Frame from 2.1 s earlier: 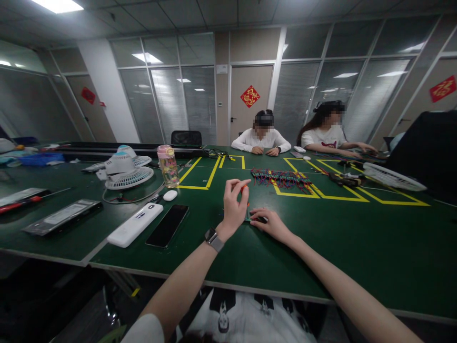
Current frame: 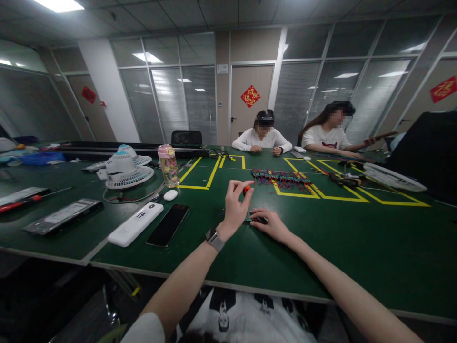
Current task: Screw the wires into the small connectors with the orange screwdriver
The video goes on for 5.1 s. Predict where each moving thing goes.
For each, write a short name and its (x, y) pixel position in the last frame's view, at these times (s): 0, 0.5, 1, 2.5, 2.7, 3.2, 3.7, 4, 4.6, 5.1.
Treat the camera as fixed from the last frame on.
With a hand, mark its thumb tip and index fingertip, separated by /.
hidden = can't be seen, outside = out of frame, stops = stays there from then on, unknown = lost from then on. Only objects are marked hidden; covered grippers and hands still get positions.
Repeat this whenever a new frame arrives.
left hand: (251, 189)/(253, 182) (248, 188)/(252, 181) (244, 187)/(250, 178) (244, 188)/(248, 176) (244, 188)/(247, 175) (244, 188)/(248, 176) (245, 188)/(251, 180) stops

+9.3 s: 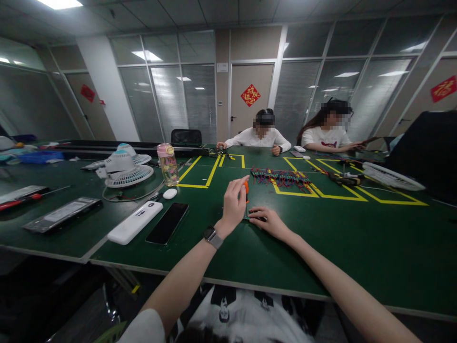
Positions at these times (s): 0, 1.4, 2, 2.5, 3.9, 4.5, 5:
left hand: (244, 186)/(251, 177) (251, 187)/(254, 180) (253, 188)/(254, 180) (250, 187)/(256, 178) (247, 185)/(252, 176) (253, 189)/(256, 182) (249, 187)/(255, 177)

